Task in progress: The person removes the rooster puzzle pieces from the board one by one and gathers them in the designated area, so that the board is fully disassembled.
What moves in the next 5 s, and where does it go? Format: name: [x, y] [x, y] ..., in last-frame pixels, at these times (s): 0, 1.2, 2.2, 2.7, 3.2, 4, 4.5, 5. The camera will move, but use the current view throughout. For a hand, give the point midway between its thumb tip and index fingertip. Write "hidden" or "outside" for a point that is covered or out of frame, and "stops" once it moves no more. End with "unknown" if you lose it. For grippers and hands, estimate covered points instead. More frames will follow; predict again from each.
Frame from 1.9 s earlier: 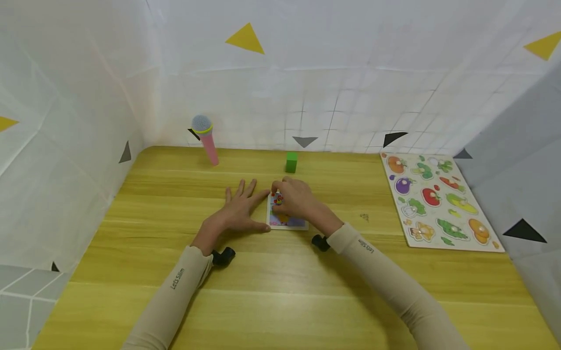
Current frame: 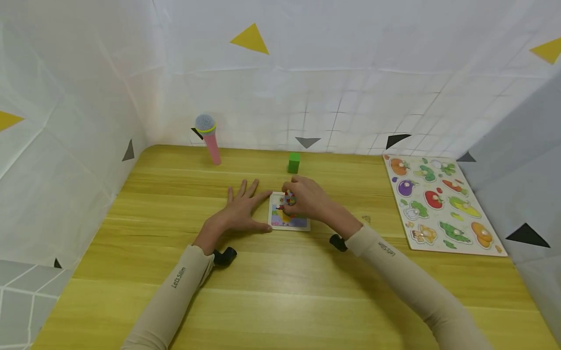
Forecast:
rooster head puzzle piece: [289, 197] [315, 196] [322, 198] stops
right hand: [290, 201] [319, 201] [324, 203] [324, 202] [322, 202] [305, 205] [295, 206] [286, 208]

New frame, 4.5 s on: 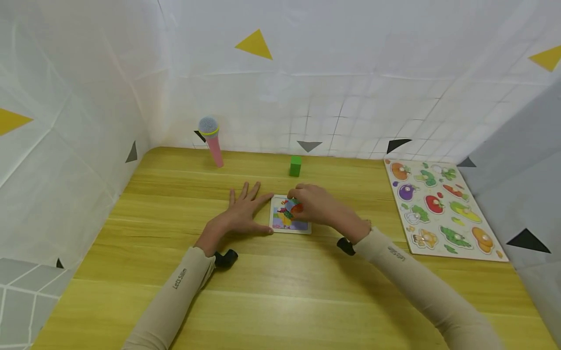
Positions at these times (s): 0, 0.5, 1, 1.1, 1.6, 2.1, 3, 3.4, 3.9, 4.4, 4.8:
rooster chest puzzle piece: [279, 214] [279, 214] [279, 214] [279, 214] [277, 211] [277, 211] [279, 210] [285, 210] [296, 212] [309, 213] [315, 213]
right hand: [296, 208] [288, 210] [283, 212] [282, 212] [282, 213] [281, 213] [281, 210] [287, 215] [299, 217] [311, 217] [317, 219]

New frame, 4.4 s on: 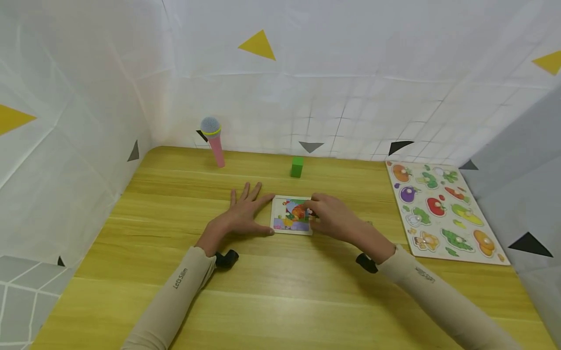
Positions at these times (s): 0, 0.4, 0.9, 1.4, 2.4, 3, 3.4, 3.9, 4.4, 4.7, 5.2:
rooster chest puzzle piece: [310, 214] [316, 214] [323, 216] stops
right hand: [312, 217] [318, 220] [326, 220] [327, 220] [326, 221] [318, 218] [306, 221] [295, 220] [286, 219] [283, 221] [280, 224]

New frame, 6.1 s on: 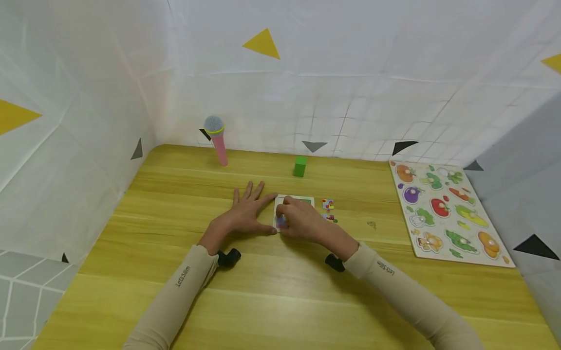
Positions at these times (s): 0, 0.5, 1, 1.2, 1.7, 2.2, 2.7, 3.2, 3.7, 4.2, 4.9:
purple corner puzzle piece: [281, 222] [281, 221] [281, 221] [281, 221] [283, 220] [295, 223] [308, 225] [317, 228] [326, 232] stops
right hand: [285, 224] [285, 224] [284, 225] [284, 225] [285, 224] [297, 226] [310, 229] [321, 232] [329, 235] stops

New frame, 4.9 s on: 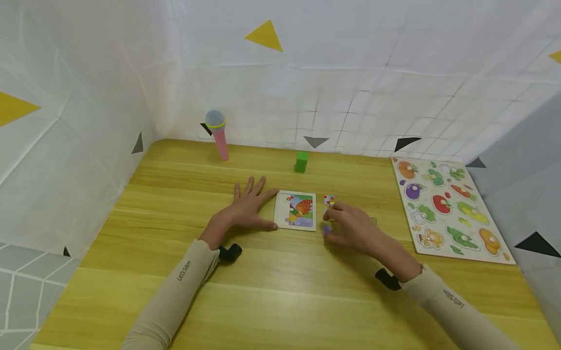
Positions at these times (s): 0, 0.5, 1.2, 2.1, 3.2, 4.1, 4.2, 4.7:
blue sky puzzle piece: [295, 199] [295, 199] [295, 199] [294, 203] [295, 200] [308, 200] [313, 202] [327, 204]
right hand: [331, 229] [321, 219] [303, 208] [297, 203] [297, 202] [306, 206] [311, 206] [327, 207]

